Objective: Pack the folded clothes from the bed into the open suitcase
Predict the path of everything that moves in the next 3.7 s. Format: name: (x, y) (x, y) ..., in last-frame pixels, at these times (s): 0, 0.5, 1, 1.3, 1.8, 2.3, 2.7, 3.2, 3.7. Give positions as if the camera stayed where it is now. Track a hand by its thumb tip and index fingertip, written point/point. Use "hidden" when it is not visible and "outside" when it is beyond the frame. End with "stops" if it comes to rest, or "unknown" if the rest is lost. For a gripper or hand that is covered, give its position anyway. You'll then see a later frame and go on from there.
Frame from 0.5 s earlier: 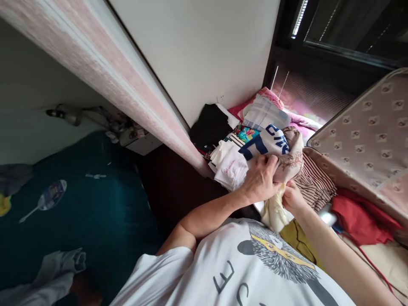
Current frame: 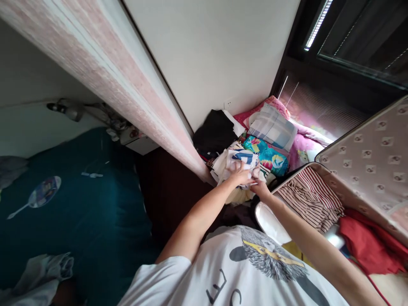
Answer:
red and white striped garment: (312, 197) (312, 197) (312, 197) (318, 193) (376, 201) (327, 193) (325, 190) (328, 187) (331, 191)
left hand: (256, 184)/(253, 170) (251, 183)/(252, 169) (248, 188)/(247, 177) (248, 194)/(248, 186) (247, 195)/(247, 189) (248, 200)/(249, 194) (245, 205)/(248, 200) (247, 208)/(249, 204) (245, 210)/(246, 206)
right hand: (247, 185)/(244, 179) (291, 217)/(288, 210) (295, 216)/(298, 201) (301, 205)/(296, 195) (393, 199)/(386, 179) (306, 198)/(307, 184) (312, 196)/(313, 182) (309, 192)/(312, 179) (322, 187)/(320, 177)

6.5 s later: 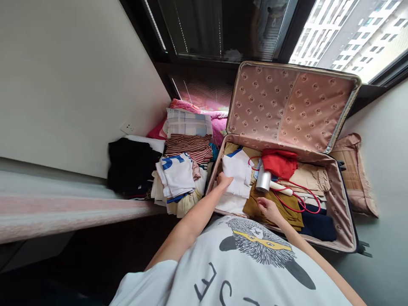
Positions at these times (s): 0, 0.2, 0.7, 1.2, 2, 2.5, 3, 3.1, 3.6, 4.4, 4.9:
white shirt with blue trim: (237, 172) (239, 173) (227, 160) (187, 143) (189, 142) (189, 142) (189, 142) (189, 142) (189, 142) (189, 142) hidden
folded dark red garment: (279, 163) (279, 163) (279, 163) (279, 163) (279, 163) (279, 163) (279, 163) (279, 163) (279, 163) (219, 149) (185, 140)
left hand: (233, 178)/(228, 174) (234, 180)/(229, 173) (224, 162)/(223, 151) (175, 147)/(170, 144) (205, 194)/(206, 190) (211, 202)/(212, 198) (216, 204)/(213, 200) (217, 204)/(213, 201) (216, 205)/(211, 203) (193, 197)/(193, 196) (170, 206)/(174, 205)
right hand: (259, 206)/(256, 202) (256, 205)/(253, 202) (255, 204)/(254, 201) (257, 208)/(255, 205) (242, 200)/(239, 191) (240, 194)/(239, 187) (256, 179)/(256, 171) (265, 175)/(266, 168) (266, 166)/(273, 157) unknown

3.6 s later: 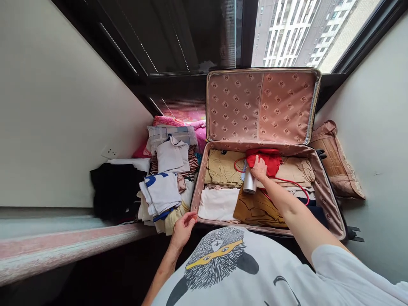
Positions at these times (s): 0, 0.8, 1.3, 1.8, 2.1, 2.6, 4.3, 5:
folded dark red garment: (264, 162) (203, 157) (168, 154) stops
silver hair dryer with red cord: (251, 180) (251, 180) (251, 180) (251, 180) (250, 178) (251, 176) (345, 188) (345, 191)
left hand: (198, 217)/(196, 214) (174, 213)/(177, 211) (150, 226)/(158, 224) (166, 206)/(173, 204) (191, 199)/(195, 197) (224, 209)/(219, 207) (244, 213)/(238, 209) (249, 208)/(243, 205)

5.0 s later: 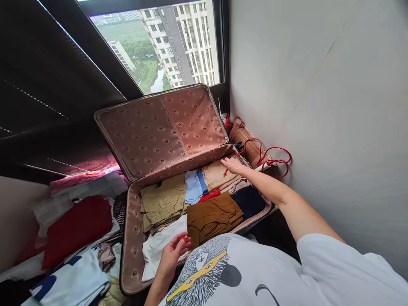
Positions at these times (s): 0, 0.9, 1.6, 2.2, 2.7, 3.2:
right hand: (230, 166)/(223, 163) (259, 168)/(255, 169) (226, 205)/(226, 194) (232, 209)/(230, 210) (231, 203)/(233, 199) unknown

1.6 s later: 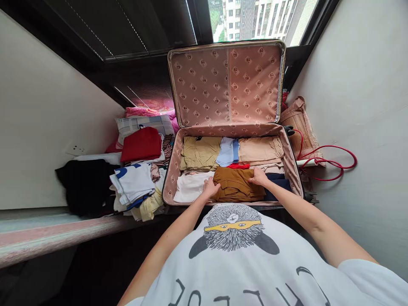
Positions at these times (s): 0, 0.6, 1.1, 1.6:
right hand: (250, 180)/(253, 172) (256, 186)/(253, 185) (255, 181)/(258, 179) unknown

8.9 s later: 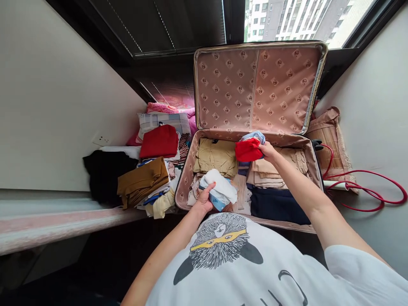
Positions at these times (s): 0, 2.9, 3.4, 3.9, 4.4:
light blue and red small clothes: (250, 146) (178, 152) stops
crumpled peach garment: (235, 197) (218, 194) (215, 192) (218, 192) (213, 186)
right hand: (249, 145)/(251, 146) (227, 198)/(229, 188) (220, 199)/(219, 187) (222, 196)/(223, 189) unknown

